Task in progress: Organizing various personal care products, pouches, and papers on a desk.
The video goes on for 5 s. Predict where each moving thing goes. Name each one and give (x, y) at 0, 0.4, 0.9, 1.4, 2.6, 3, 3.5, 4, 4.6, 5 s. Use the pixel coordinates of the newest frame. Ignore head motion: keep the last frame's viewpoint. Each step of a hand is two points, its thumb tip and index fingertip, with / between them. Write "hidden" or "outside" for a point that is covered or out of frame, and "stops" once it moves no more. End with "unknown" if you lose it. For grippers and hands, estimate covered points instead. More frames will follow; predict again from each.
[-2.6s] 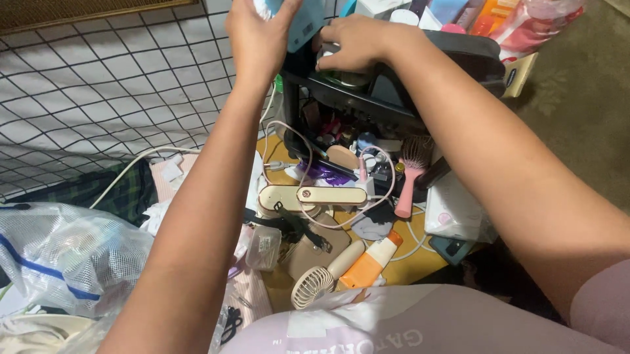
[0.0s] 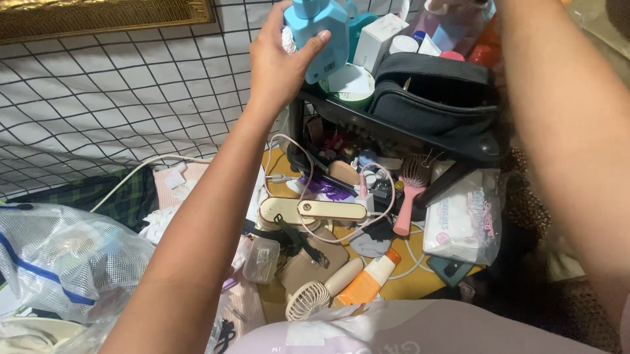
blue pump bottle: (321, 41) (319, 36) (320, 48) (322, 46) (326, 52) (323, 55) (330, 56) (341, 54) (372, 52) outside
bottle with pink and white cap: hidden hidden hidden hidden hidden (422, 5) (413, 5) (416, 14) outside outside
crumpled white tissue wad: (288, 39) (286, 40) (288, 47) (290, 46) (293, 50) (294, 53) (300, 50) (311, 48) (344, 28) outside
left hand: (327, 36)/(304, 3) (325, 37)/(302, 5) (327, 46)/(304, 15) (330, 46)/(306, 14) (335, 53)/(315, 23) (333, 55)/(311, 26) (341, 55)/(321, 26) (351, 53)/(332, 22) (381, 51)/(356, 1) (413, 0)/outside
right hand: (394, 17)/(407, 6) (399, 19)/(413, 3) (402, 21)/(412, 9) (400, 12)/(408, 5) (402, 18)/(392, 13) (410, 14)/outside (397, 16)/outside (406, 18)/outside (379, 41)/(379, 9) outside

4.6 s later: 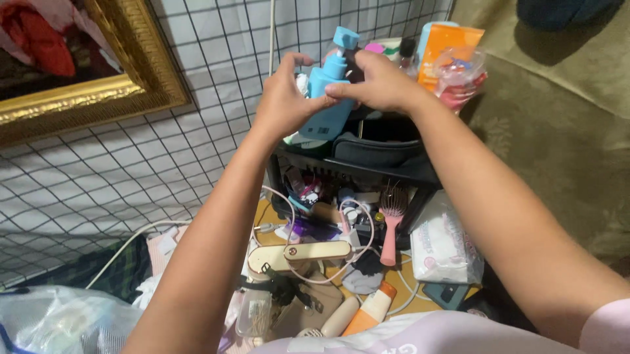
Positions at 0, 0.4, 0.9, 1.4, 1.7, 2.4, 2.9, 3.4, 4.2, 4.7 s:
blue pump bottle: (329, 100) (395, 20) (395, 28) (369, 67) (376, 65) hidden hidden hidden hidden hidden
cream folding mini iron: (298, 254) (298, 254) (298, 254) (298, 254) (298, 254) (298, 254) (298, 254) (280, 236) (278, 244) (273, 250)
crumpled white tissue wad: (301, 85) (339, 48) (345, 55) (351, 62) (354, 60) (303, 154) (285, 263) (260, 279) (245, 284) (243, 283)
left hand: (335, 99)/(308, 63) (361, 53)/(356, 37) (367, 83)/(372, 67) (358, 65)/(362, 58) (361, 58)/(364, 52) (320, 142)/(320, 137) (276, 246)/(283, 242) (256, 264)/(262, 260) (253, 279)/(251, 269) (252, 280)/(248, 269)
right hand: (331, 91)/(329, 66) (396, 3)/outside (393, 20)/outside (375, 66)/(375, 36) (380, 60)/(379, 35) (346, 144)/(343, 141) (297, 253)/(293, 249) (308, 251)/(301, 226) (305, 261)/(303, 239) (295, 266)/(293, 245)

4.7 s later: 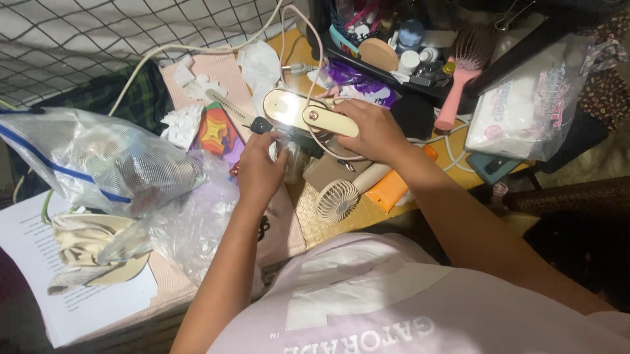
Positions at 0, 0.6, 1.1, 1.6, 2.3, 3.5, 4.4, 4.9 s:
cream folding mini iron: (311, 115) (351, 124) stops
purple wipes pack: (360, 85) (353, 83) (349, 83) (342, 103) (610, 95) (536, 95) stops
pink cable with white charger: (345, 157) (345, 157) (345, 157) (393, 120) (392, 149) (385, 159) (351, 157) (349, 157)
black sock: (413, 116) (413, 116) (413, 116) (413, 116) (413, 116) (413, 116) (404, 107) (405, 110)
crumpled white tissue wad: (275, 150) (279, 156) (286, 155) (302, 104) (318, 88) (328, 104) (280, 120) (275, 120)
left hand: (285, 148)/(280, 136) (290, 152)/(286, 140) (298, 152)/(293, 139) (326, 113)/(319, 85) (339, 79)/(343, 71) (349, 111)/(346, 101) (302, 122)/(298, 117) (296, 122)/(292, 119)
right hand: (336, 136)/(336, 111) (380, 109)/(386, 102) (375, 99)/(380, 93) (373, 118)/(372, 102) (551, 98)/(574, 97) (490, 104)/(498, 98) (398, 132)/(397, 109) (405, 129)/(402, 120)

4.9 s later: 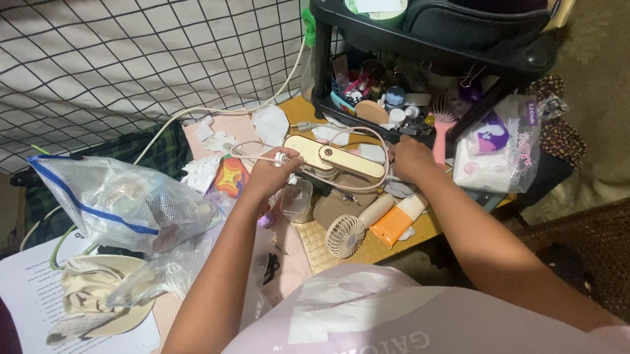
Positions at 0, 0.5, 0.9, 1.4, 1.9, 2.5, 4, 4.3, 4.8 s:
pink cable with white charger: (349, 188) (352, 189) (354, 189) (352, 196) (354, 202) (352, 204) (354, 203) (353, 204) (352, 208)
black sock: (396, 149) (402, 127) (401, 143) (394, 142) (469, 155) (444, 162) hidden (456, 176) (456, 176)
gray sock: (398, 187) (375, 148) (377, 145) (374, 148) (449, 138) (426, 171) (429, 175) stops
small clear bottle: hidden hidden hidden hidden (409, 151) (409, 151) (405, 141) (410, 107) (418, 117)
crumpled white tissue wad: (282, 159) (279, 165) (299, 172) (306, 157) (324, 160) (335, 172) (311, 167) (313, 167) (309, 169)
left hand: (301, 161)/(298, 159) (287, 152)/(285, 160) (317, 175)/(312, 183) (324, 154)/(324, 156) (341, 160)/(340, 162) (350, 176)/(347, 171) (325, 167)/(323, 164) stops
right hand: (398, 166)/(394, 159) (408, 120)/(415, 116) (404, 141)/(398, 129) (380, 164)/(382, 143) (455, 149)/(464, 133) (438, 171)/(453, 159) (405, 147)/(412, 137) (424, 108)/(417, 93) (429, 113)/(422, 108)

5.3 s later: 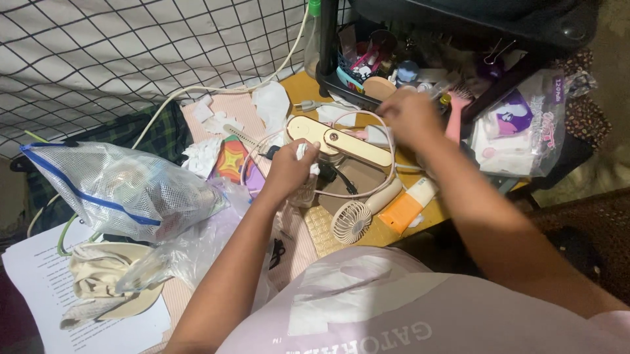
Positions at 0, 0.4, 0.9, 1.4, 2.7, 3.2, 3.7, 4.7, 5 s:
cream folding mini iron: (338, 141) (324, 138) (320, 140) (318, 145) stops
pink cable with white charger: (354, 196) (335, 211) (336, 211) (316, 198) (258, 189) (265, 180) (252, 186) (275, 182) (305, 174)
crumpled white tissue wad: (303, 153) (299, 159) (294, 166) (280, 181) hidden (245, 136) (218, 125) (253, 143) (237, 171)
small white tissue: (337, 116) (337, 116) (337, 116) (337, 116) (296, 97) (263, 142) hidden hidden hidden
left hand: (319, 147)/(319, 156) (288, 144)/(293, 167) (302, 163)/(299, 149) (257, 127)/(284, 138) (217, 132)/(232, 140) (259, 137)/(246, 116) (228, 118)/(226, 111) (251, 144)/(243, 118) (234, 155)/(231, 157)
right hand: (389, 117)/(385, 111) (341, 161)/(343, 134) (328, 152)/(334, 115) (277, 169)/(275, 159) (310, 104)/(310, 101) (272, 116)/(268, 118) (322, 127)/(327, 108) (261, 132)/(264, 121) (306, 121)/(303, 115)

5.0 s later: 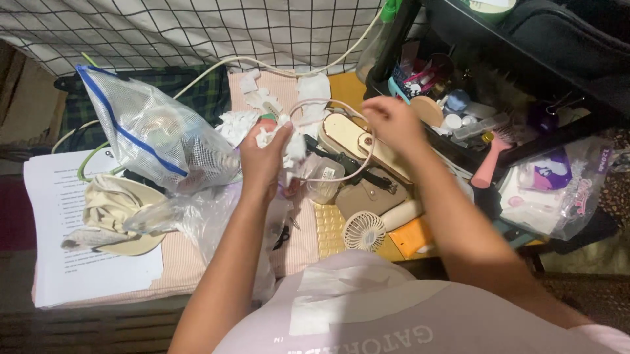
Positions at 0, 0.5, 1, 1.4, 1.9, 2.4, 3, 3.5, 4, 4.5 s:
cream folding mini iron: (364, 145) (371, 145) (372, 141) (405, 134) (416, 134) (350, 132) (248, 129) stops
crumpled white tissue wad: (283, 143) (321, 185) (312, 164) (343, 164) (357, 156) (237, 143) (189, 128) (188, 128) (170, 120) (190, 99)
flat white wipe sheet: (313, 93) (313, 93) (313, 93) (313, 93) (313, 93) (297, 94) (290, 88) (257, 62) (163, 98) hidden
black smartwatch: (349, 165) (349, 165) (349, 165) (377, 169) (379, 157) (354, 156) stops
left hand: (287, 126)/(282, 128) (331, 169)/(314, 156) (330, 149)/(325, 154) (362, 152)/(356, 156) (366, 135)/(356, 141) (232, 126)/(231, 127) (169, 106)/(184, 102) (166, 104)/(181, 106) (146, 111)/(167, 102) (169, 127)/(190, 118)
right hand: (362, 116)/(360, 109) (364, 123)/(359, 134) (358, 157)/(349, 116) (393, 152)/(396, 122) (404, 152)/(412, 110) (304, 97)/(308, 76) (291, 100)/(305, 88) (263, 83)/(272, 80) (174, 135)/(167, 126) (192, 95)/(187, 80)

